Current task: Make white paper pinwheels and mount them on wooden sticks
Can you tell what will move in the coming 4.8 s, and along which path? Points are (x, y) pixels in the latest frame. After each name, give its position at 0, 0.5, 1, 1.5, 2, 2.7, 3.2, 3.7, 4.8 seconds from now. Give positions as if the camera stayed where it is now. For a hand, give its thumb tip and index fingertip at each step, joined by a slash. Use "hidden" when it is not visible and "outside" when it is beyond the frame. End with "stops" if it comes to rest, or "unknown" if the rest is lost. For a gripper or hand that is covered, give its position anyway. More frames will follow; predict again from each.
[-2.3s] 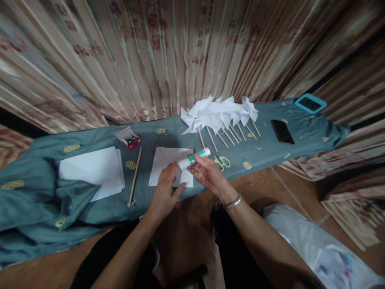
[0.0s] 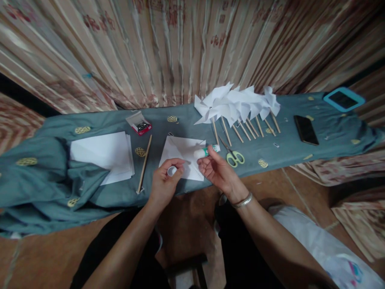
green and white glue stick: (206, 152) (203, 152) (195, 153) (183, 156) (182, 158) (187, 157) (201, 148) (195, 146) (191, 146)
white glue stick cap: (172, 170) (170, 170) (168, 169) (160, 167) (158, 166) (164, 168) hidden hidden hidden
left hand: (183, 168)/(183, 163) (180, 172)/(189, 165) (185, 166)/(180, 155) (178, 160)/(172, 155) (176, 159)/(171, 154) (183, 165)/(177, 155) (184, 177)/(193, 170) (185, 178)/(194, 174) (184, 180)/(194, 175)
right hand: (206, 145)/(206, 154) (205, 145)/(201, 150) (194, 155)/(195, 153) (191, 156)/(188, 151) (193, 154)/(190, 161) (196, 153)/(194, 160) (202, 143)/(201, 149) (189, 148)/(194, 150) (184, 150)/(190, 150)

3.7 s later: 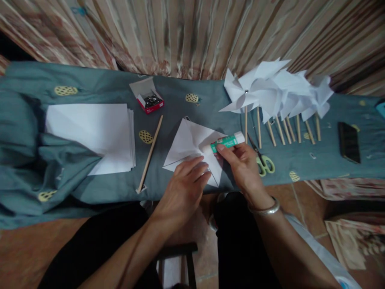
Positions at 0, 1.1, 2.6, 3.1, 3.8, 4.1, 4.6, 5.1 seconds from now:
green and white glue stick: (224, 143) (216, 140) (208, 142) (206, 143) (210, 146) (212, 144) (214, 141) (215, 140)
right hand: (217, 144)/(220, 147) (206, 145)/(211, 145) (197, 149)/(204, 148) (196, 152)/(203, 150) (200, 154)/(205, 152) (203, 153)/(207, 151) (204, 151)/(209, 149) (204, 148)/(209, 146)

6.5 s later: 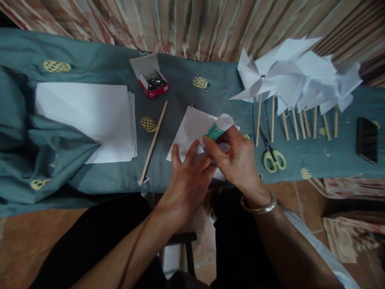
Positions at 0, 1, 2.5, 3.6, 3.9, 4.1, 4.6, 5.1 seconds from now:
green and white glue stick: (217, 130) (259, 134) (240, 147) (212, 153) (167, 128) (138, 118) (153, 129) (153, 129)
white glue stick cap: hidden hidden (211, 156) (192, 162) (146, 144) (145, 145) (142, 147) (142, 147)
left hand: (205, 174)/(219, 166) (208, 172)/(223, 162) (218, 163)/(221, 149) (206, 167)/(203, 146) (163, 144)/(158, 130) (136, 132)/(127, 117) (199, 177)/(205, 161) (205, 172)/(210, 165)
right hand: (205, 139)/(212, 138) (258, 133)/(255, 132) (241, 155)/(235, 153) (213, 159)/(212, 165) (210, 155)/(204, 149) (219, 156)/(213, 151) (234, 166)/(218, 157) (230, 166)/(214, 155)

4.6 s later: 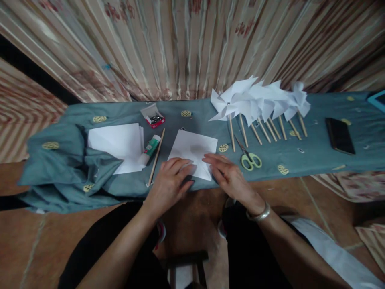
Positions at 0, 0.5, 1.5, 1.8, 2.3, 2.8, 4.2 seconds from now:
left hand: (189, 178)/(192, 165) (193, 174)/(197, 169) (191, 168)/(197, 164) (191, 168)/(197, 164) (191, 168)/(197, 164) (191, 168)/(196, 164) (194, 169)/(196, 163)
right hand: (213, 167)/(201, 161) (212, 168)/(198, 160) (199, 159)/(198, 159) (200, 159)/(198, 160) (201, 158)/(196, 157) (201, 160)/(190, 154) (208, 152)/(198, 145)

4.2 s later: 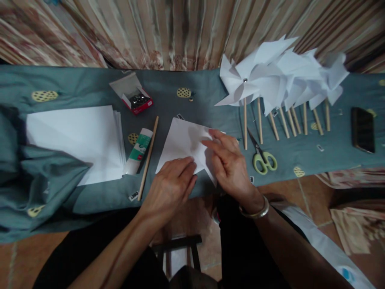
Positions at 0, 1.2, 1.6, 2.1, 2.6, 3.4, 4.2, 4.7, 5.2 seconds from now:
white paper square with diagonal cuts: (191, 149) (193, 151) (192, 152) (191, 151) (192, 152) (198, 154) stops
left hand: (195, 176)/(196, 166) (193, 177)/(197, 168) (194, 176)/(198, 169) (193, 176)/(198, 168) (193, 177)/(197, 168) (191, 176)/(197, 168) (188, 172)/(199, 163) (205, 184)/(209, 176) (206, 184)/(208, 178)
right hand: (215, 153)/(201, 143) (224, 148)/(222, 133) (212, 166)/(197, 157) (203, 166)/(192, 160) (214, 160)/(200, 148) (225, 141)/(224, 132) (229, 155)/(227, 149) (227, 160)/(225, 153) (226, 160)/(229, 152)

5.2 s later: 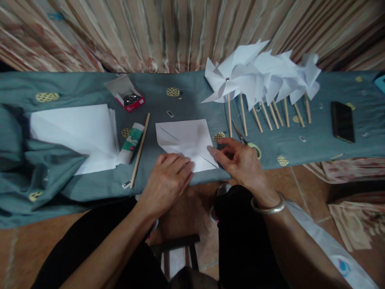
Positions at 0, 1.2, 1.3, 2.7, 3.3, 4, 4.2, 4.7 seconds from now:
left hand: (193, 172)/(195, 167) (190, 170)/(192, 166) (189, 169)/(191, 166) (187, 167)/(191, 161) stops
right hand: (211, 149)/(214, 143) (215, 151)/(216, 141) (216, 151)/(215, 142) (198, 151)/(196, 153) (197, 150)/(195, 152) (198, 155)/(184, 147) (198, 155)/(184, 147) (194, 157)/(187, 148)

